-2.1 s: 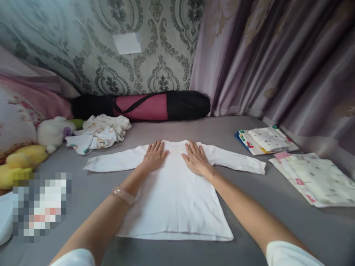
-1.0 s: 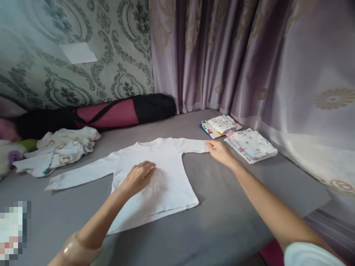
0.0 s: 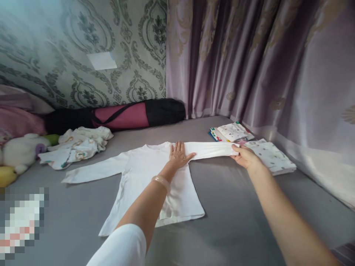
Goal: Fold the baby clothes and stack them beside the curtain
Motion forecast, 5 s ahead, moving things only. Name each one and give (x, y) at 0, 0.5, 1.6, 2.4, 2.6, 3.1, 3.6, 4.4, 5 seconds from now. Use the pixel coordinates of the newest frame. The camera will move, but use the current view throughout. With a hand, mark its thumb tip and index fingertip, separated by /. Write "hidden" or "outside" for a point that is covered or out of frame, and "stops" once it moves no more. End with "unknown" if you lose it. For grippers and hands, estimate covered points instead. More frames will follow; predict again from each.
white long-sleeved baby shirt: (154, 179) (152, 180) (155, 180) (161, 183) (161, 183) (160, 183) stops
left hand: (194, 154)/(183, 143) (194, 152)/(184, 143) (184, 154)/(182, 146) (154, 152)/(152, 154) (148, 154)/(147, 158) (146, 154)/(145, 158) (143, 154)/(141, 157) (138, 156)/(137, 154) (135, 157)/(136, 157)
right hand: (228, 143)/(230, 141) (202, 130)/(200, 127) (173, 132)/(170, 130) (173, 140)/(170, 141) (186, 139)/(183, 139) (181, 141)/(178, 141) (183, 142)/(181, 141) (165, 157)/(172, 147) (165, 157)/(172, 148)

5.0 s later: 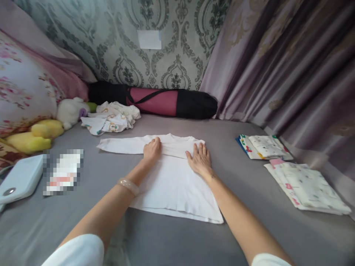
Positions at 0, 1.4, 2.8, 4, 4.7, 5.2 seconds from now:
left hand: (159, 143)/(159, 143) (175, 154)/(169, 143) (174, 155)/(176, 147) (164, 148)/(163, 144) (161, 148)/(162, 145) (146, 145)/(145, 143)
right hand: (188, 152)/(196, 144) (187, 152)/(195, 144) (202, 174)/(205, 162) (189, 148)/(197, 142) stops

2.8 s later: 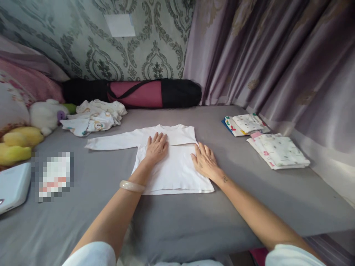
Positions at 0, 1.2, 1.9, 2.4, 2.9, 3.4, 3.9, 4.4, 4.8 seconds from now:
left hand: (166, 143)/(167, 136) (155, 138)/(154, 135) (152, 139)/(153, 136) (136, 137)/(135, 137) (93, 148)/(95, 148) (99, 142)/(95, 142) unknown
right hand: (193, 155)/(195, 145) (179, 135)/(187, 128) (180, 134)/(187, 128) (180, 133)/(186, 127) (151, 150)/(153, 140) (142, 141)/(145, 133) (140, 143)/(143, 136) (142, 141)/(143, 134) (170, 120)/(160, 125)

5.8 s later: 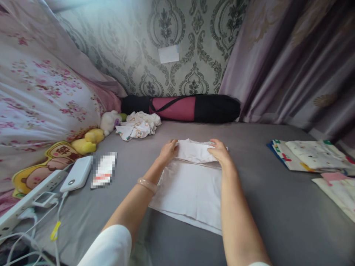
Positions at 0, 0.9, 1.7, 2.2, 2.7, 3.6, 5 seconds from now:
left hand: (176, 147)/(179, 142) (178, 147)/(178, 144) (185, 151)/(183, 144) stops
right hand: (209, 150)/(210, 140) (215, 148)/(210, 144) (189, 157)/(191, 149) (196, 159)/(201, 150) (212, 153)/(216, 152) (213, 152)/(216, 151) (202, 160)/(201, 151)

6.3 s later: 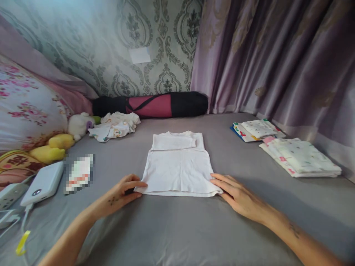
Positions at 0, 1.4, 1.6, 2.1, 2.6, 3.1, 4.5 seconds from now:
white long-sleeved baby shirt: (178, 164) (181, 181) (180, 172) (182, 155) (182, 158) (180, 157) (179, 157)
left hand: (139, 193)/(147, 186) (127, 211)/(141, 204) (140, 181)/(146, 181) (153, 141)/(154, 143) (155, 150)/(156, 143) (154, 151)/(155, 148) (168, 152)/(162, 146)
right hand: (223, 192)/(209, 183) (245, 205)/(230, 198) (228, 183)/(219, 182) (208, 141)/(205, 141) (206, 147)/(201, 141) (206, 149)/(203, 144) (187, 153)/(191, 143)

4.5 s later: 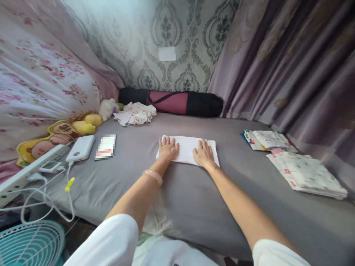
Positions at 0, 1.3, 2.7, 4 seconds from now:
left hand: (178, 144)/(174, 139) (154, 137)/(157, 136) (165, 140)/(167, 136) (186, 145)/(189, 140)
right hand: (195, 149)/(200, 141) (198, 149)/(202, 142) (172, 142)/(176, 136) (209, 148)/(212, 153)

